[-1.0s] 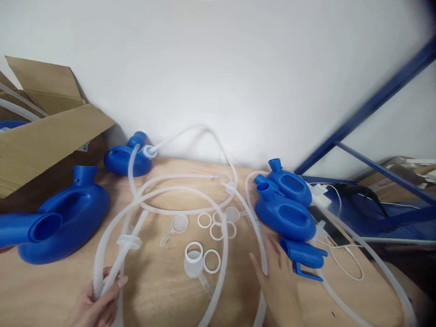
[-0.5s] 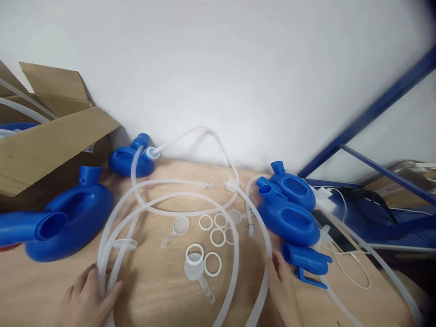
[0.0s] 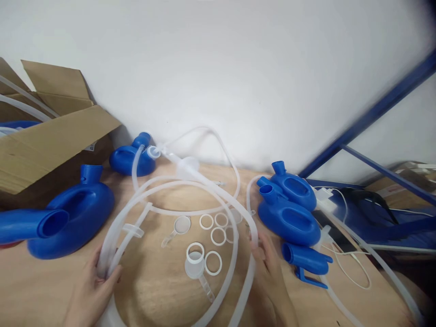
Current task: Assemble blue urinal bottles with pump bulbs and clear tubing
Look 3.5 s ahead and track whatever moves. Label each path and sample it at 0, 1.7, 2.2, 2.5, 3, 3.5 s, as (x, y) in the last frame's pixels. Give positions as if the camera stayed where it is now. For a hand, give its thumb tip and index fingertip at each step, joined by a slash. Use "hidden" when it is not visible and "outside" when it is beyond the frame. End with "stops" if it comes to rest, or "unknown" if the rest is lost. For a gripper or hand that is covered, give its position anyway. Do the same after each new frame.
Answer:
coiled clear tubing: (178, 247) (177, 174) (205, 173) (207, 166) (199, 193) (199, 193)
clear tube with connector cap: (185, 213) (185, 213) (185, 213) (185, 213) (185, 213) (188, 222)
left hand: (122, 259)/(110, 241) (135, 165)/(130, 162) (178, 158)/(175, 156) unknown
right hand: (251, 241)/(248, 230) (225, 147)/(226, 137) (226, 154)/(236, 144) (225, 154)/(243, 140) (183, 149)/(180, 141) (153, 156)/(156, 147)

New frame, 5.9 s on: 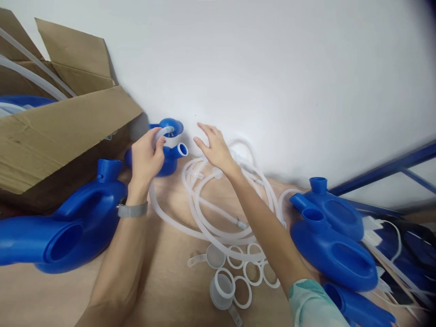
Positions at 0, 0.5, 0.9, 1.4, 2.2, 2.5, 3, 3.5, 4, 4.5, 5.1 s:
clear tube with connector cap: (208, 238) (218, 263) (224, 281) (228, 282) (214, 288) (210, 291) (208, 301) (213, 263) (216, 245) (218, 249) (230, 257)
blue funnel cup with handle: (170, 128) (241, 149) (271, 171) (282, 171) (268, 184) (255, 180) (319, 222) outside outside outside outside
left hand: (163, 137)/(165, 129) (208, 156)/(203, 150) (249, 178)/(247, 183) (249, 170)/(241, 183) (248, 192)/(239, 183) (249, 189)/(231, 193) (215, 165)/(206, 166) unknown
right hand: (193, 139)/(197, 122) (238, 157)/(237, 132) (265, 178)/(269, 150) (275, 176)/(276, 152) (259, 187)/(254, 168) (255, 175)/(239, 170) (288, 223)/(297, 192) (303, 315)/(310, 292) (293, 318)/(293, 298) (283, 320)/(303, 301) (306, 307)/(297, 281)

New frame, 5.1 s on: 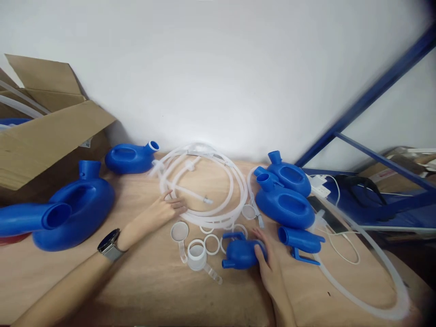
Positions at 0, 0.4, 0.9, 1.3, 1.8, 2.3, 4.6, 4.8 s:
blue funnel cup with handle: (241, 253) (238, 261) (226, 261) (227, 264) stops
blue urinal bottle: (129, 159) (129, 159) (129, 159) (144, 143) (185, 176) (178, 212) (130, 308) (116, 228)
white plastic ring: (154, 145) (154, 145) (156, 144) (160, 136) (239, 210) (232, 239) (276, 288) (256, 251)
translucent plastic lid: (262, 249) (256, 252) (246, 256) hidden hidden hidden (248, 258) (248, 258)
left hand: (176, 209)/(188, 210) (165, 200)/(178, 193) (160, 147)/(157, 140) (163, 142)/(162, 130) (233, 228)/(252, 209) (219, 253)/(240, 241) (132, 301)/(146, 263) (143, 223)/(142, 204)
right hand: (258, 244)/(256, 230) (250, 246)/(250, 231) (246, 252)/(254, 235) (247, 245)/(250, 231) (228, 225)/(229, 222) (225, 254)/(227, 278) (280, 298)/(283, 318) (257, 254)/(256, 259)

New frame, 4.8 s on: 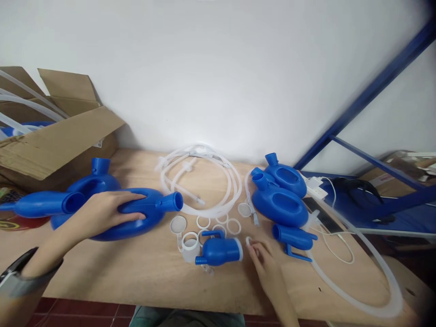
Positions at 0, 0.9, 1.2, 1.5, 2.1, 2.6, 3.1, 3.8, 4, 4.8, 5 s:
blue funnel cup with handle: (221, 251) (221, 251) (221, 251) (222, 250) (218, 256) (181, 265) (191, 245) (153, 240) (155, 238) (174, 223) (172, 221)
blue urinal bottle: (123, 214) (139, 200) (142, 197) stops
white plastic ring: (249, 243) (244, 227) (247, 245) (249, 246) (254, 250) (257, 253) stops
translucent plastic lid: (240, 249) (240, 249) (240, 249) (240, 249) (242, 245) (251, 226) (216, 225) (216, 225) (216, 225) hidden hidden
white plastic ring: (238, 249) (238, 249) (238, 249) (238, 250) (239, 244) (208, 264) (213, 237) (228, 244) (228, 243) (233, 237) (233, 237)
left hand: (146, 210)/(146, 195) (154, 185)/(151, 178) (159, 196)/(158, 184) (217, 274)/(222, 238) (216, 272)/(214, 242) (179, 278)/(183, 244) (188, 254)/(193, 235) (152, 248)/(150, 228) (155, 245)/(152, 225) (173, 232)/(172, 213) (173, 230)/(170, 210)
right hand: (249, 245)/(248, 251) (244, 227)/(242, 221) (251, 235)/(242, 234) (243, 241)/(237, 247) (241, 243)/(229, 236) (252, 219)/(244, 221) (213, 244)/(212, 253) (223, 252)/(221, 256) (224, 249)/(223, 252) (209, 249)/(207, 250) (213, 239)/(211, 241)

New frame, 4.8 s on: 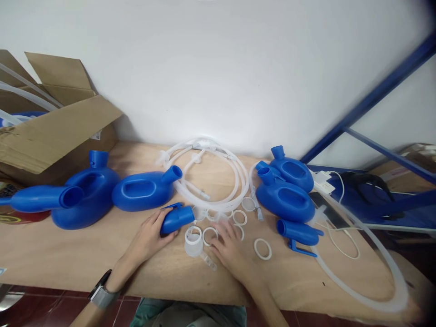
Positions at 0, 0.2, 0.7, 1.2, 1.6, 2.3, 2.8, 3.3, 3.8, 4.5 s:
blue funnel cup with handle: (176, 219) (175, 217) (197, 236) (205, 246) (207, 256) (198, 253) (165, 221) (171, 228) (188, 241) (208, 199)
white plastic ring: (211, 236) (214, 228) (224, 232) (231, 245) (232, 255) (224, 247) (185, 211) (190, 219) (210, 234) (241, 197)
translucent cap with strap: (193, 242) (193, 242) hidden hidden hidden hidden (193, 241) (200, 238) (215, 233) (248, 197)
left hand: (176, 227)/(174, 208) (176, 225)/(172, 206) (191, 247)/(196, 218) (205, 260)/(208, 225) (206, 270)/(205, 236) (194, 263)/(194, 231) (169, 230)/(157, 207) (172, 235)/(165, 216) (192, 251)/(184, 225) (213, 215)/(208, 181)
right hand: (212, 244)/(210, 244) (217, 235)/(215, 237) (225, 246)/(224, 216) (235, 248)/(213, 227) (237, 267)/(211, 244) (227, 246)/(203, 229) (192, 256)/(192, 231) (205, 243)/(203, 226) (215, 248)/(213, 231) (239, 214)/(233, 176)

